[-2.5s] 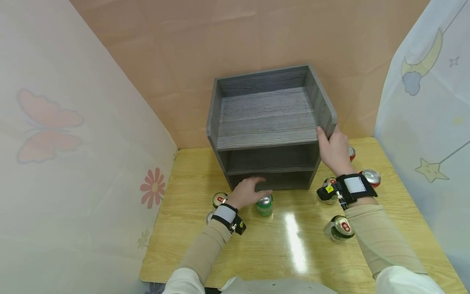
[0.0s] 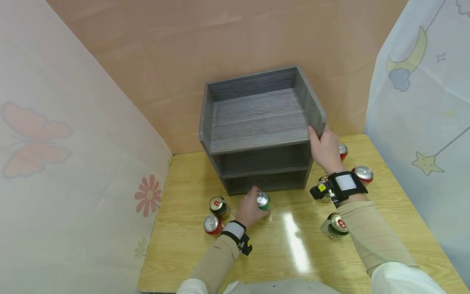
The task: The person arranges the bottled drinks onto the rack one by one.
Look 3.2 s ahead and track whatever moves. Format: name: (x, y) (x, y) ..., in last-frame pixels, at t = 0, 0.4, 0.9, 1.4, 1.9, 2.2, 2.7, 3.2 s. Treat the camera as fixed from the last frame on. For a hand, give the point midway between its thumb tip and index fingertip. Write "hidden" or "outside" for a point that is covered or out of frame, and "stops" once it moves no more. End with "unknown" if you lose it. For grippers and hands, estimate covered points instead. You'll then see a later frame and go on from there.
bright green Sprite can: (263, 203) (263, 200) (264, 196) (264, 192) (264, 186) (264, 181) (257, 168) (242, 151)
left hand: (269, 203) (270, 201) (272, 199) (273, 191) (274, 185) (274, 180) (269, 167) (254, 149)

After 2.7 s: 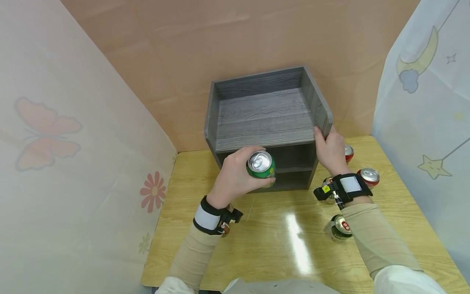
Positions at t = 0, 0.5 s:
bright green Sprite can: (261, 167) (247, 150)
left hand: (273, 167) (259, 148)

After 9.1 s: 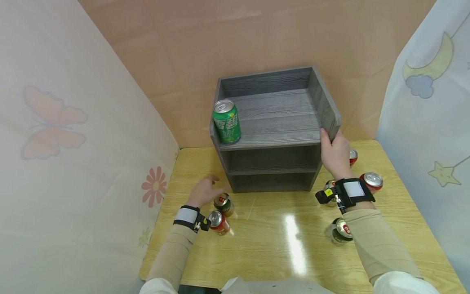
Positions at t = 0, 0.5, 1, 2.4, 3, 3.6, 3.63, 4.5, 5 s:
dark green and gold can: (224, 204) (224, 204) (224, 204) (226, 203) (227, 202) (226, 199) (226, 199) (231, 197) (235, 192)
left hand: (227, 185) (230, 192) (231, 196) (230, 202) (230, 203) (230, 198) (230, 198) (234, 193) (240, 191)

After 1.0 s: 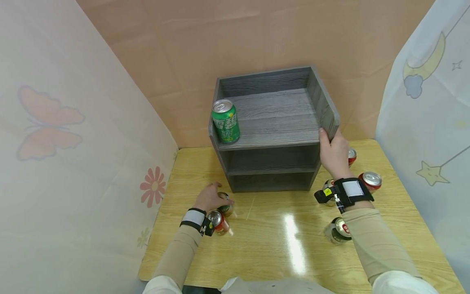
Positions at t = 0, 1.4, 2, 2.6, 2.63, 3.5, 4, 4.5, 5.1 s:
dark green and gold can: (225, 204) (225, 203) (226, 202) (226, 199) (226, 199) (230, 197) (234, 192) (238, 186) (241, 181)
left hand: (230, 196) (229, 202) (229, 203) (229, 198) (229, 198) (234, 193) (239, 190) (244, 186) (246, 181)

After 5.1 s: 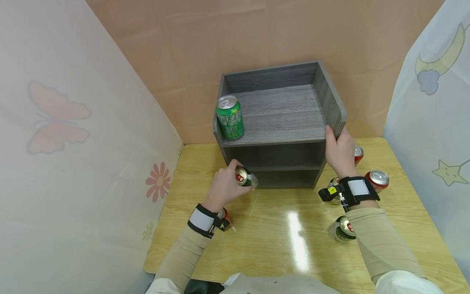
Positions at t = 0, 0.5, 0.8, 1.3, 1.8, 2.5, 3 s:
dark green and gold can: (245, 178) (245, 171) (244, 167) (242, 162) (242, 162) (243, 159) (245, 156)
left hand: (250, 178) (250, 171) (249, 166) (247, 160) (247, 159) (248, 157) (247, 153)

